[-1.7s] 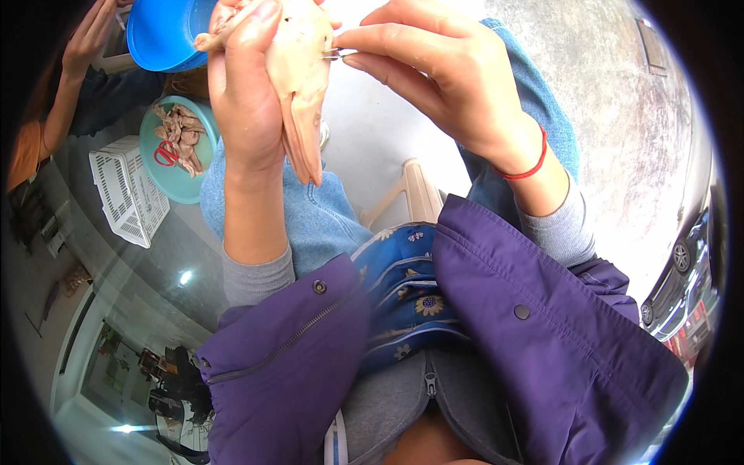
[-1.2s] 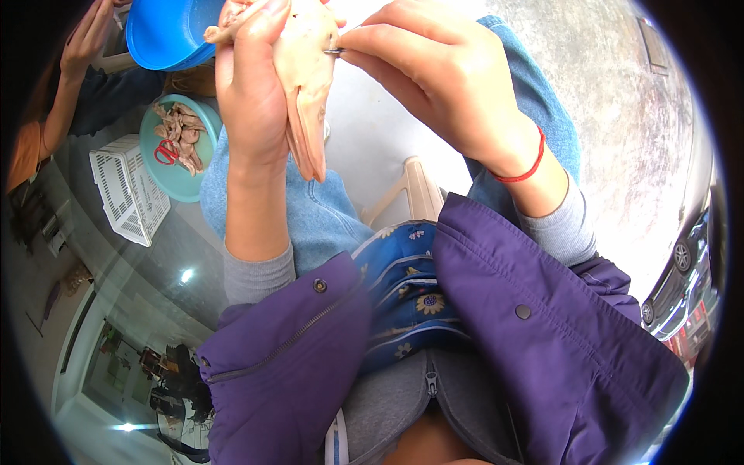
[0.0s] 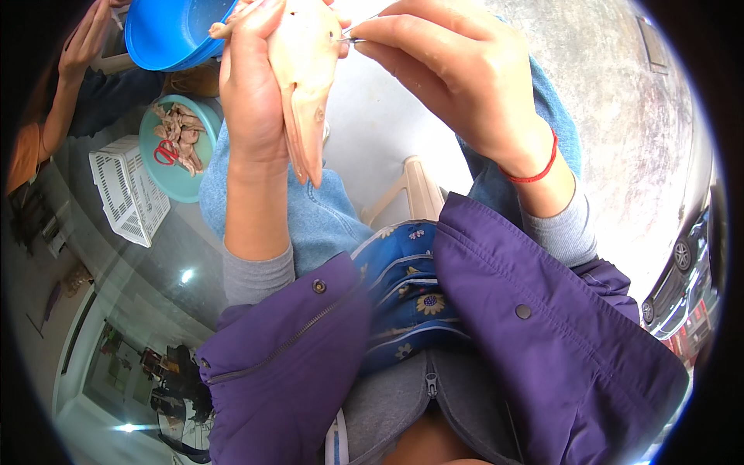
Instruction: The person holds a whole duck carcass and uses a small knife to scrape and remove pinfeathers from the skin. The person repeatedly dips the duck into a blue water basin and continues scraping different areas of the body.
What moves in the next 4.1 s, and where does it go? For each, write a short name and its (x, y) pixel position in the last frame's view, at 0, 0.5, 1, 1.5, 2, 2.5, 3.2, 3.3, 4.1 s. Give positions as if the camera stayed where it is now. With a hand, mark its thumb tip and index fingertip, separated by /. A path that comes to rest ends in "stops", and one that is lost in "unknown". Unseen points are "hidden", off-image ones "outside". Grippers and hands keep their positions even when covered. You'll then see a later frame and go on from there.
left hand: (262, 1)/outside (268, 6)/outside (269, 8)/outside (277, 10)/outside (259, 14)/outside (250, 17)/outside stops
right hand: (372, 47)/(364, 32) (370, 53)/(355, 38) (369, 49)/(360, 38) (372, 48)/(365, 35) (376, 47)/(372, 35) (375, 51)/(371, 38) (362, 61)/(347, 38) (363, 62)/(349, 39) (368, 58)/(363, 45)

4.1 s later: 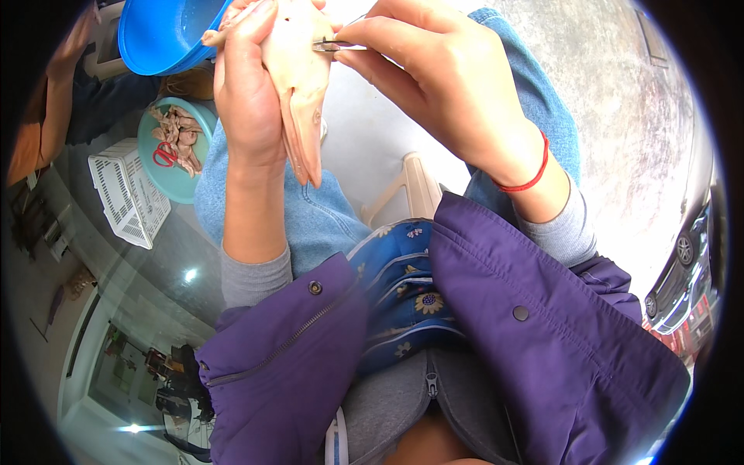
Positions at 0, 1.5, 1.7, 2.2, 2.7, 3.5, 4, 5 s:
black metal tweezers: (342, 45) (361, 45) (359, 46) (364, 48) (346, 44) (362, 49) (363, 50) (354, 41)

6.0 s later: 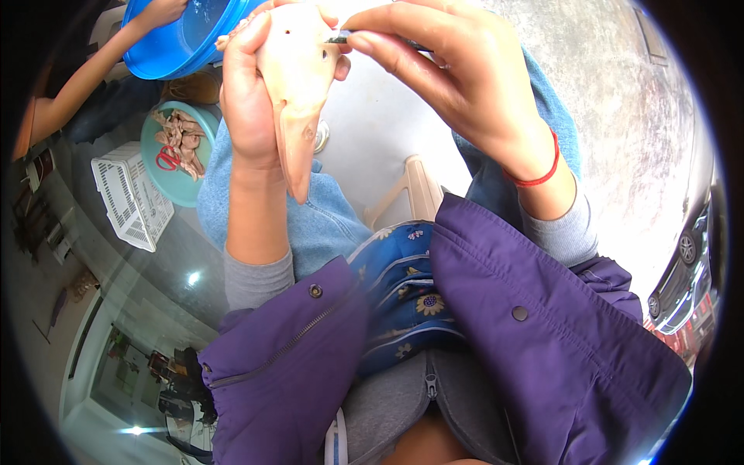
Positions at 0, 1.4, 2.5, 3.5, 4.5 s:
pale duck head with long bill: (298, 81) (307, 80) (228, 9) hidden hidden
black metal tweezers: (346, 40) (337, 54) (394, 11) (318, 16) hidden
left hand: (239, 29)/(294, 6) (251, 30)/(301, 10) outside (166, 116)/(168, 108) (182, 143)/(196, 122)
right hand: (363, 53)/(353, 33) (377, 57)/(361, 49) (399, 21)/(394, 4) (325, 20)/(317, 13) outside

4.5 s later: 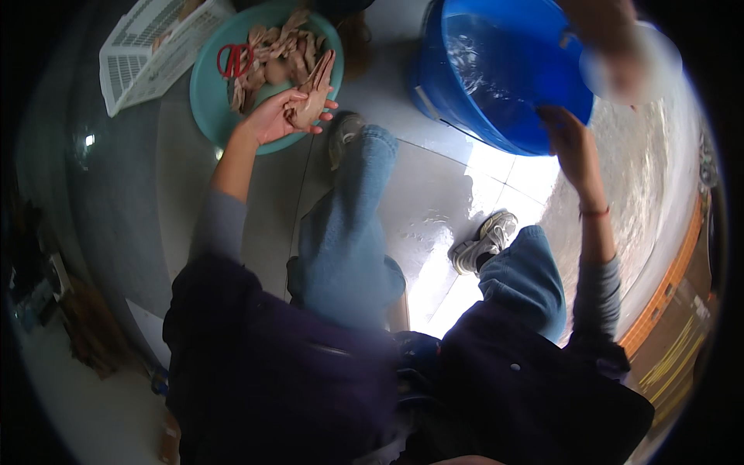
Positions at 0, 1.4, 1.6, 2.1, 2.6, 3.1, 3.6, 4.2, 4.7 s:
pinkish duck head: (310, 98) (488, 60) (535, 111) (531, 242) (543, 244) (540, 240) (553, 250) (551, 245) (569, 249)
black metal tweezers: hidden (562, 253) (563, 250) (548, 275) (560, 270) (557, 286) (561, 286) (562, 284) (569, 271)
left hand: (306, 91)/(331, 91) (480, 70)/(473, 60) (532, 139)/(516, 114) (548, 231)/(543, 227) (563, 234)/(553, 219) (562, 216)/(557, 194) (578, 234)/(577, 208) (572, 222)/(571, 207) (579, 245)/(586, 235)
right hand: (542, 123)/(537, 112) (559, 266)/(562, 253) (560, 257)/(564, 247) (546, 279)/(551, 266) (554, 272)/(561, 260) (548, 286)/(559, 280) (554, 286)/(566, 279) (555, 285)/(567, 278) (557, 273)/(571, 251)

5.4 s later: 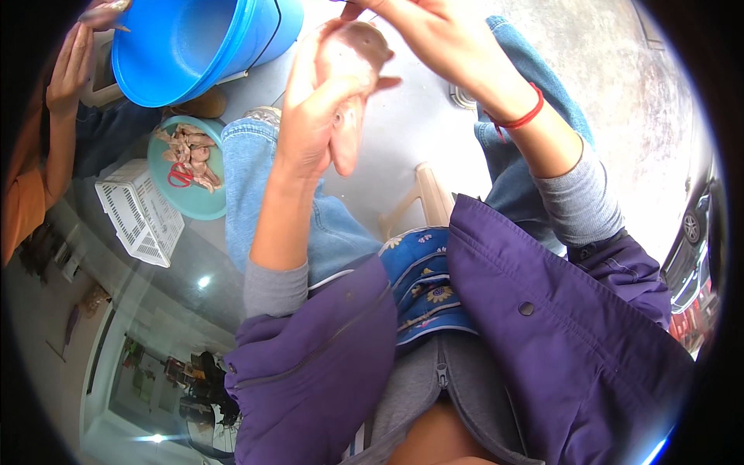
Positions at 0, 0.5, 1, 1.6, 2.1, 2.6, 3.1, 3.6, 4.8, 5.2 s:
pinkish duck head: (351, 79) (320, 73) (303, 75) stops
black metal tweezers: (363, 16) (353, 15) (345, 50) (344, 28) (339, 39) (334, 46) (331, 49) stops
left hand: (360, 69)/(344, 10) (285, 42)/(296, 12) (239, 43)/(273, 19) (232, 42)/(284, 25) (235, 40)/(287, 24) (236, 40)/(288, 27) (236, 41)/(283, 28) (235, 41)/(281, 29) (233, 43)/(274, 23) (233, 44)/(275, 25)
right hand: outside/(345, 1) (369, 19)/(364, 12) (359, 64)/(348, 50) (361, 46)/(351, 35) (358, 54)/(345, 42) (356, 58)/(342, 47) (352, 61)/(341, 50) (353, 63)/(344, 54) (352, 66)/(345, 56) (352, 65)/(351, 59)

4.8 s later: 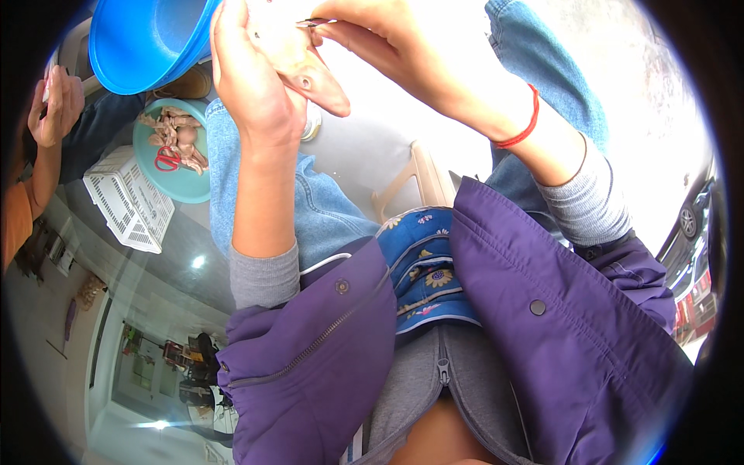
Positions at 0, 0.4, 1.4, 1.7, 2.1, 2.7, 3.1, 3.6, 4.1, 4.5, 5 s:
pinkish duck head: (286, 44) (286, 43) (289, 47) (291, 47) (295, 48) (290, 52) (338, 140) (339, 139) (342, 137) (343, 136) (335, 131)
black metal tweezers: (316, 23) (319, 22) (318, 7) (322, 9) (323, 16) (403, 0) (399, 138) (376, 133) (380, 133) (382, 124) (376, 140)
left hand: (208, 18)/outside (207, 19)/outside (219, 12)/outside (225, 7)/outside (220, 18)/outside (218, 29)/outside (275, 112)/(319, 74) (273, 115)/(318, 68) (281, 110)/(313, 66) (287, 109)/(319, 68) (267, 111)/(305, 66)
right hand: (342, 35)/(333, 25) (342, 34)/(341, 27) (337, 20)/(334, 15) (338, 22)/(333, 14) (348, 24)/(344, 17) (396, 17)/outside (398, 150)/(390, 126) (389, 141)/(379, 126) (388, 143)/(380, 129) (393, 136)/(387, 124) (386, 148)/(375, 140)

